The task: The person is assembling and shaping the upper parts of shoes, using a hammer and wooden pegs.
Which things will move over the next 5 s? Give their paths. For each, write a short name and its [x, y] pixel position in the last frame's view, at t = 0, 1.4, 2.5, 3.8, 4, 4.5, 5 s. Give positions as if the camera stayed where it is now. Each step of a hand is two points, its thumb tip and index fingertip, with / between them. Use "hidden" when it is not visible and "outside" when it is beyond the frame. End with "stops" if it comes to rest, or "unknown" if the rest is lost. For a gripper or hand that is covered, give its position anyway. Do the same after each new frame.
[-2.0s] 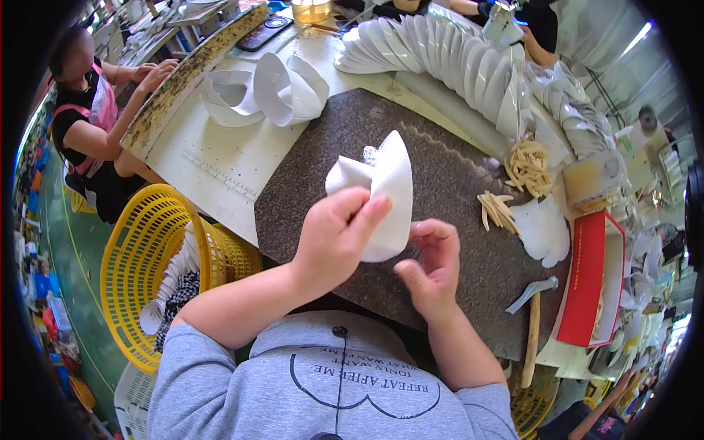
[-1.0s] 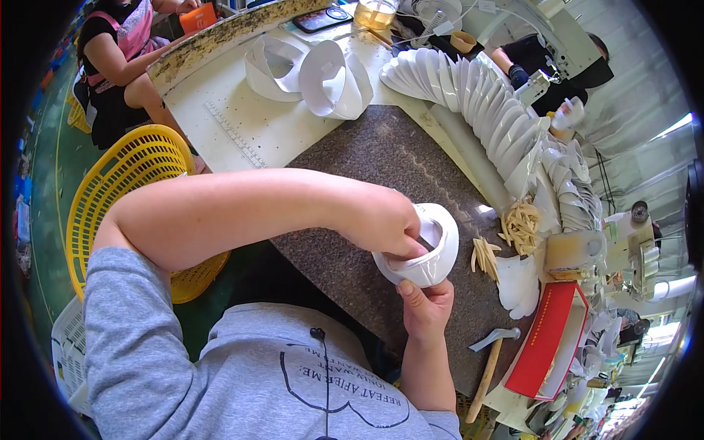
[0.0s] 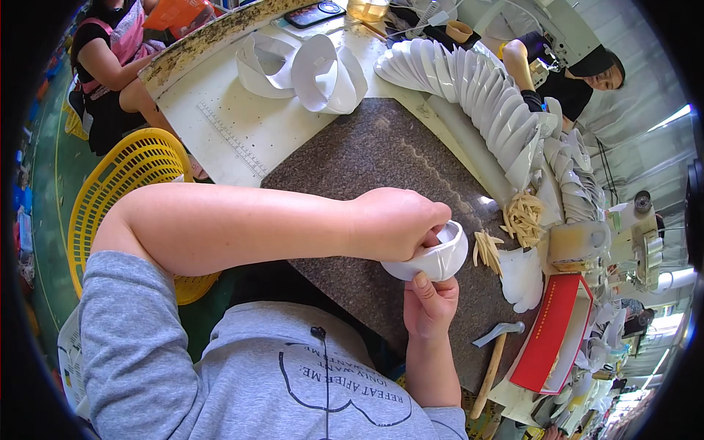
white shoe upper: [433, 255] [378, 206] [377, 228] [417, 235] [423, 254] [427, 259] [434, 260]
left hand: [424, 244]/[424, 232] [374, 250]/[382, 240] [351, 278]/[363, 271] [379, 248]/[387, 228] [381, 214]/[399, 213] [373, 230]/[390, 212] [381, 244]/[399, 220]
right hand: [416, 279]/[420, 256] [410, 271]/[418, 255] [369, 287]/[382, 279] [435, 268]/[456, 258] [414, 271]/[437, 254] [383, 266]/[407, 241] [399, 264]/[403, 248]

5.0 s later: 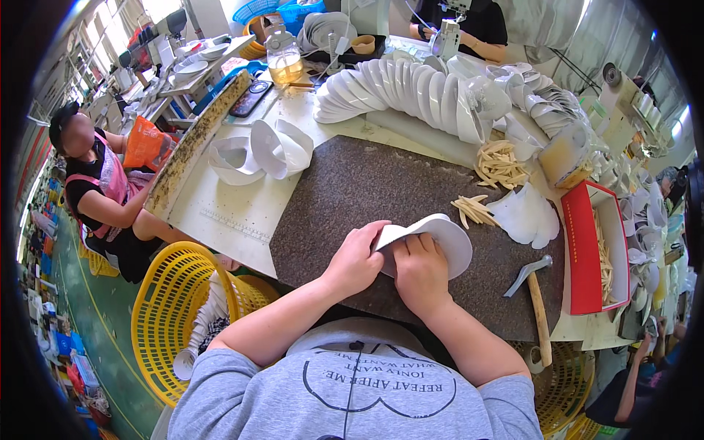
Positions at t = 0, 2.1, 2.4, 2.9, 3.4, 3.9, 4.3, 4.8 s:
white shoe upper: [427, 242] [392, 230] [411, 239] [405, 238] [408, 247] [407, 238] [402, 241] [414, 238]
left hand: [378, 250]/[385, 226] [358, 231]/[364, 222] [368, 249]/[365, 245] [368, 254]/[369, 250] [389, 250]/[402, 243] [380, 235]/[373, 233] [385, 231]/[394, 240] [416, 263]/[412, 262]
right hand: [399, 259]/[395, 246] [397, 265]/[396, 250] [386, 254]/[390, 245] [400, 255]/[396, 239] [453, 253]/[396, 239] [422, 260]/[414, 252] [417, 266]/[408, 260] [432, 262]/[422, 257]

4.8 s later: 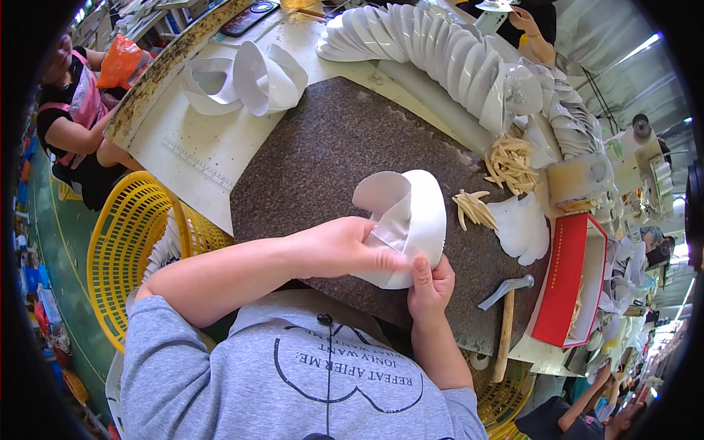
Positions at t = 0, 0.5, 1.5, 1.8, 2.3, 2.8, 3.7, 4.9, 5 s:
white shoe upper: [405, 225] [386, 230] [374, 230] [380, 232] [383, 227] [367, 246] [301, 289] [315, 295] [317, 294]
left hand: [402, 259]/[396, 252] [376, 297]/[377, 278] [376, 255]/[391, 253] [388, 269]/[392, 260] [378, 289]/[385, 263] [347, 317]/[363, 288] [318, 279]/[332, 265] [333, 310]/[334, 316] [336, 308]/[342, 300]
right hand: [419, 259]/[408, 248] [406, 251]/[393, 251] [394, 259]/[382, 256] [406, 255]/[392, 251] [410, 247]/[393, 243] [367, 317]/[367, 282] [356, 317]/[354, 314] stops

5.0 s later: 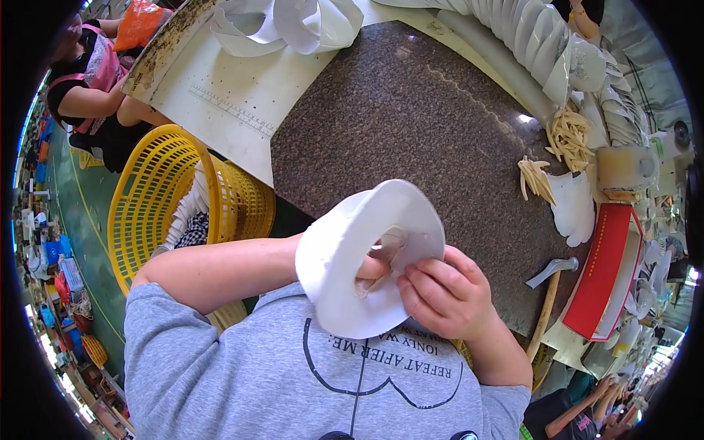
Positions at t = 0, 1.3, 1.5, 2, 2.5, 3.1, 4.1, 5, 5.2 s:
white shoe upper: [368, 257] [374, 206] [384, 194] [400, 203] [372, 210] [357, 212] [376, 223] [371, 192] [364, 193]
left hand: [389, 274]/[394, 265] [390, 210]/[398, 187] [382, 208]/[387, 175] [368, 203]/[379, 181] [348, 257]/[375, 229] [344, 259]/[350, 246] [355, 259]/[387, 241] [355, 240]/[378, 222] [363, 235]/[373, 224]
right hand: [413, 290]/[411, 284] [403, 256]/[402, 245] [401, 260]/[400, 239] [397, 238]/[399, 232] [400, 240]/[402, 229] [391, 228]/[394, 217] [406, 232]/[406, 219] [405, 235]/[398, 216] [450, 237]/[450, 220]

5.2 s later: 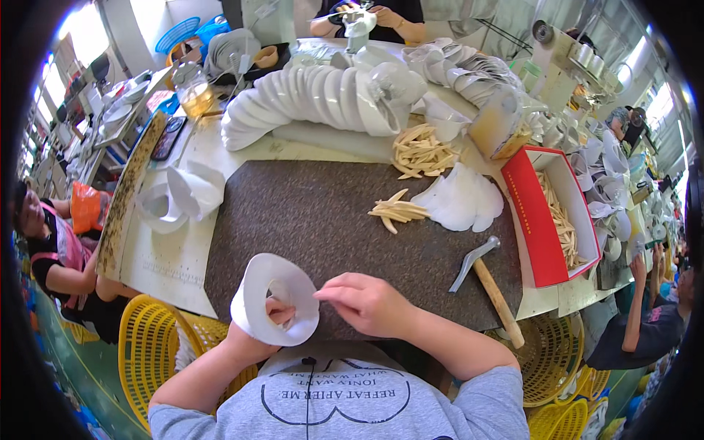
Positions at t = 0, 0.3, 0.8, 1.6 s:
white shoe upper: [275, 299] [262, 294] [246, 300] [213, 220]
plastic container of yellow glue: [500, 125] [500, 125] [518, 125] [539, 97]
left hand: [292, 328]/[293, 317] [278, 320]/[282, 312] [268, 312]/[270, 292] [224, 246]/[228, 236]
right hand: [337, 299]/[322, 289] [495, 153]/[492, 144] [544, 93]/[533, 103] [592, 73]/[579, 67]

